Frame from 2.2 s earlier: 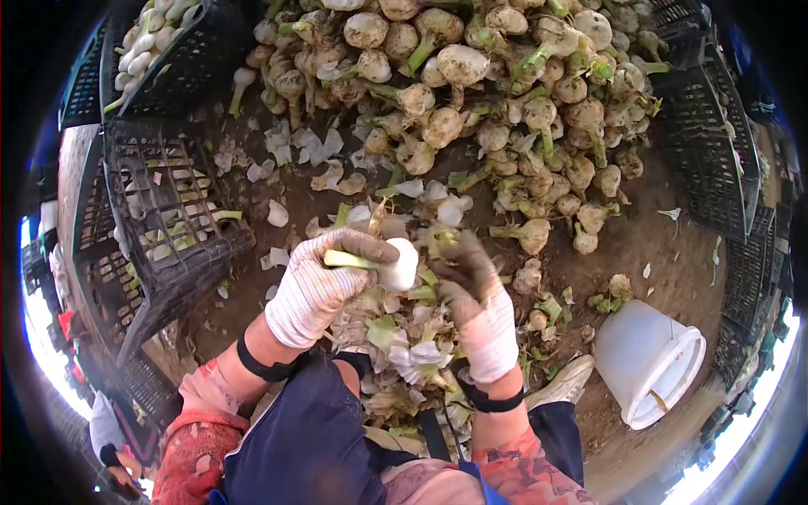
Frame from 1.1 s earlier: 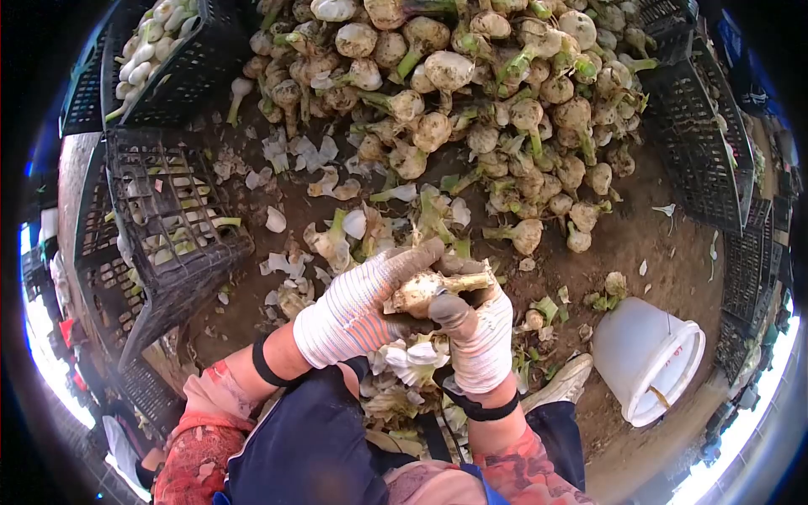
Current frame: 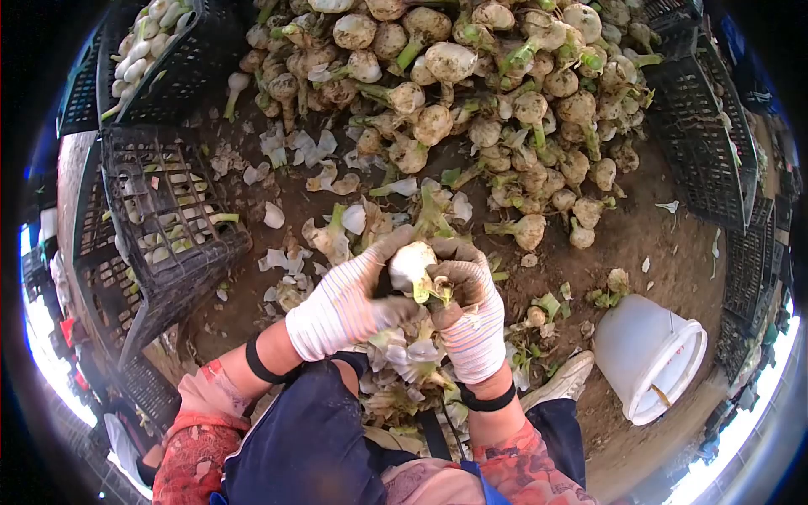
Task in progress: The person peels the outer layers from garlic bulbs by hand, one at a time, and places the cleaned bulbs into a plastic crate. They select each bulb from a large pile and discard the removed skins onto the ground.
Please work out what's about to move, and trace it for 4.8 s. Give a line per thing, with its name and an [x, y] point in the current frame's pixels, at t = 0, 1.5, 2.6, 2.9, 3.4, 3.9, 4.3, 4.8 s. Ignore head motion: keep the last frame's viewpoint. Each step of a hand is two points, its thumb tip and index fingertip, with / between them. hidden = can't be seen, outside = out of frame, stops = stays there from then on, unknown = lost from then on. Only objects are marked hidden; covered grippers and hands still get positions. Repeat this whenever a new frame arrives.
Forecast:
garlic bulb with pale stem: [412, 266] [413, 291] hidden hidden hidden hidden hidden hidden
large garlic bulb with green stem: [529, 231] [529, 231] [415, 276] [410, 287] [384, 293] [387, 292] [409, 290] [415, 283]
left hand: [410, 292]/[406, 240] [403, 308]/[402, 266] [422, 316]/[419, 230] [412, 317]/[420, 241] [388, 300]/[404, 261] [395, 324]/[411, 253] [410, 330]/[417, 254] [388, 299]/[389, 279]
right hand: [435, 294]/[432, 266] [423, 320]/[401, 281] [438, 292]/[443, 251] [418, 298]/[417, 265] [420, 305]/[411, 275] [421, 294]/[425, 282] [413, 321]/[418, 250] [418, 307]/[425, 260]

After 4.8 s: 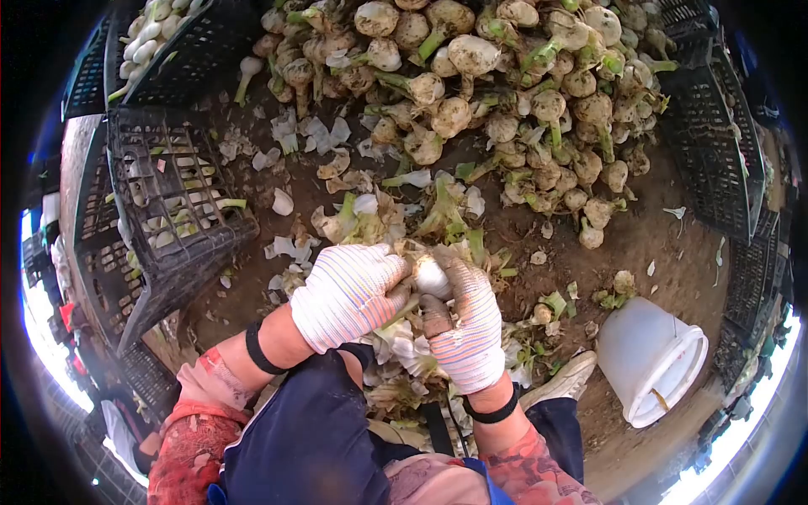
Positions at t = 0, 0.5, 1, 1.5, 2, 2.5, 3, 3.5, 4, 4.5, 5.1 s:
large garlic bulb with green stem: [431, 275] [417, 271] [423, 293] hidden hidden hidden hidden hidden hidden hidden hidden
small garlic bulb with green stem: [543, 313] [543, 313] [543, 313] [543, 313] [487, 292] [445, 282] [426, 277] [418, 280] [429, 288] [437, 269] [427, 271]
left hand: [401, 291]/[403, 270] [390, 260]/[392, 267] [404, 299]/[406, 273] [345, 210]/[347, 236] [451, 318]/[470, 253] [441, 312]/[462, 248] [440, 288]/[446, 244] [438, 308]/[448, 258] [425, 316]/[447, 261] [414, 282]/[429, 255] [397, 267]/[406, 258]
right hand: [431, 300]/[441, 252] [423, 295]/[427, 248] [423, 317]/[401, 295] [435, 333]/[430, 279] [500, 299]/[489, 282] [463, 292]/[449, 264] [448, 287]/[438, 271] [451, 294]/[446, 271] [451, 288]/[467, 234] [442, 289]/[449, 253] [427, 291]/[428, 245]

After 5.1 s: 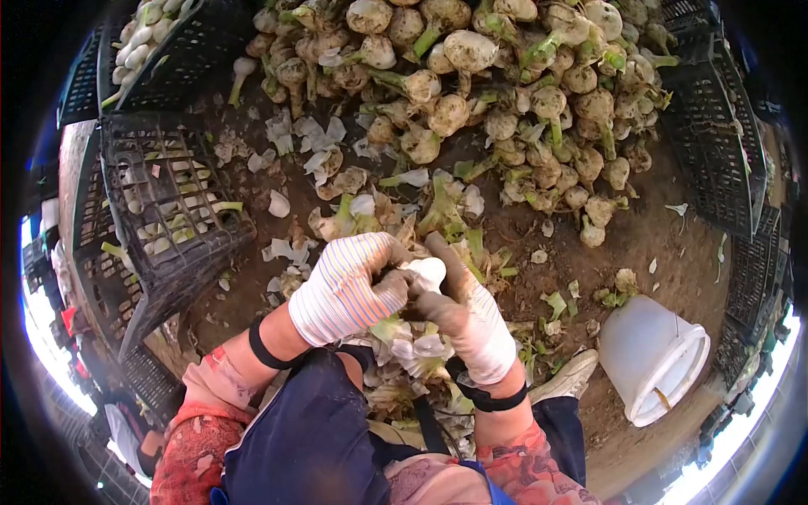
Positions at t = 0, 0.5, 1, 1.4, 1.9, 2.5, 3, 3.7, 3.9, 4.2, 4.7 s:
small garlic bulb with green stem: [425, 274] [449, 283] [445, 323] [431, 296] [430, 305] [421, 307] [441, 327] hidden hidden hidden hidden
small dirty garlic bulb: [625, 280] [625, 280] [625, 280] [625, 280] [625, 280] [625, 280] [625, 280] [608, 283] [530, 267] [403, 245] [407, 263]
left hand: [394, 271]/[403, 261] [394, 279]/[400, 237] [416, 326]/[438, 264] [439, 329]/[449, 282] [432, 338]/[438, 284] [410, 326]/[437, 287] [418, 343]/[445, 297] [173, 78]/[194, 68] [194, 130]/[227, 65] [411, 286]/[410, 202] [416, 306]/[415, 225]
right hand: [425, 295]/[426, 247] [464, 316]/[424, 275] [477, 344]/[403, 326] [444, 321]/[460, 277] [463, 283]/[453, 276] [454, 284]/[448, 274] [482, 276]/[485, 261] [614, 275]/[613, 276] [543, 283]/[546, 246] [447, 274]/[458, 213] [421, 274]/[421, 234]

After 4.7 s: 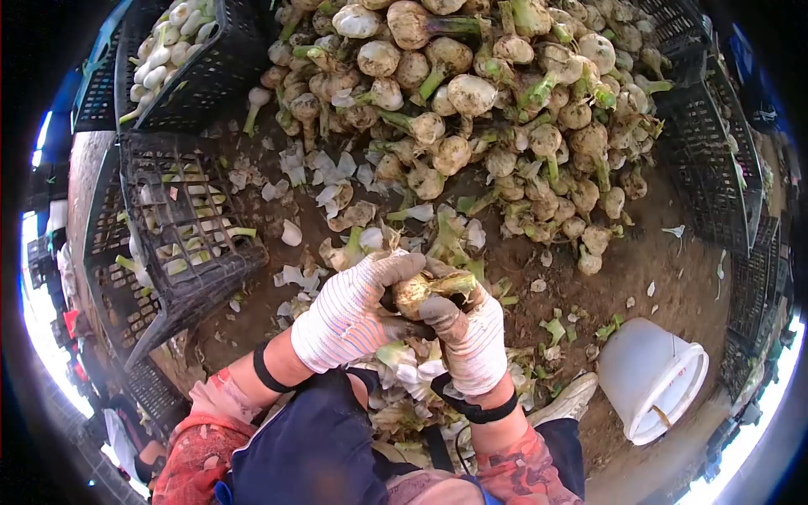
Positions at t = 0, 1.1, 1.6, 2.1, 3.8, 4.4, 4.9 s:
small dirty garlic bulb: [413, 295] [398, 286] [421, 299] [424, 295] hidden hidden hidden
round dirty garlic bulb: [595, 239] [595, 239] [595, 239] [595, 239] [607, 246] [448, 283] [431, 295]
left hand: [420, 333]/[420, 261] [415, 318]/[410, 256] [418, 335]/[430, 271] [404, 321]/[414, 289] [383, 265]/[389, 260] [460, 325]/[462, 244] [436, 329]/[448, 257]
right hand: [425, 305]/[426, 268] [419, 299]/[427, 283] [428, 317]/[438, 267] [427, 312]/[433, 276] [604, 233]/[620, 224] [477, 291]/[479, 263] [456, 308]/[453, 262]

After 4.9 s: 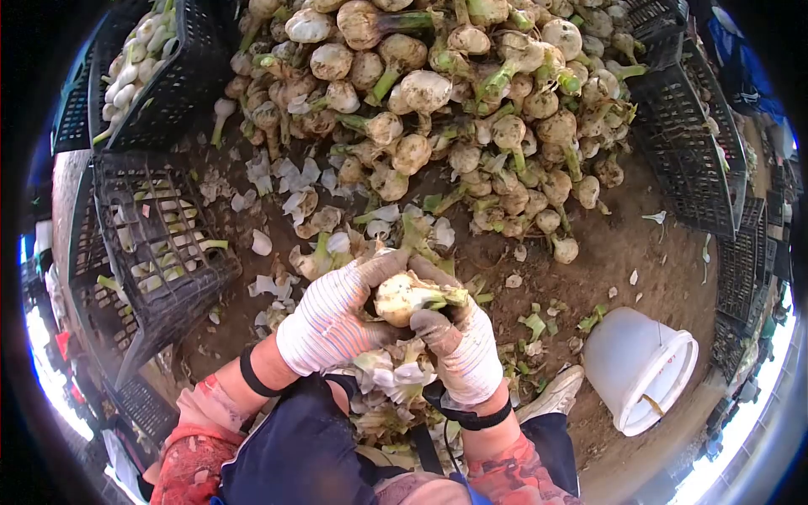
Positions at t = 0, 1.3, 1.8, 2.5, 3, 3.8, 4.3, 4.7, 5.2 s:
round dirty garlic bulb: [399, 298] [392, 302] [394, 301] [383, 302] [359, 346] hidden hidden hidden hidden
small tan garlic bulb: [566, 250] [566, 250] [566, 250] [566, 250] [566, 250] [479, 266] [391, 296] [381, 299] [374, 291]
left hand: [402, 334]/[408, 260] [390, 336]/[401, 269] [373, 316]/[377, 296] [293, 220]/[317, 226] [352, 286]/[352, 282] [419, 316]/[416, 248] [402, 333]/[407, 247] [400, 342]/[396, 250] [373, 290]/[381, 260]
right hand: [416, 313]/[413, 265] [407, 329]/[416, 272] [402, 325]/[404, 282] [380, 333]/[373, 295] [363, 358]/[349, 319] [478, 281]/[480, 248] [404, 306]/[409, 271] [405, 310]/[395, 286] [403, 305]/[409, 290]

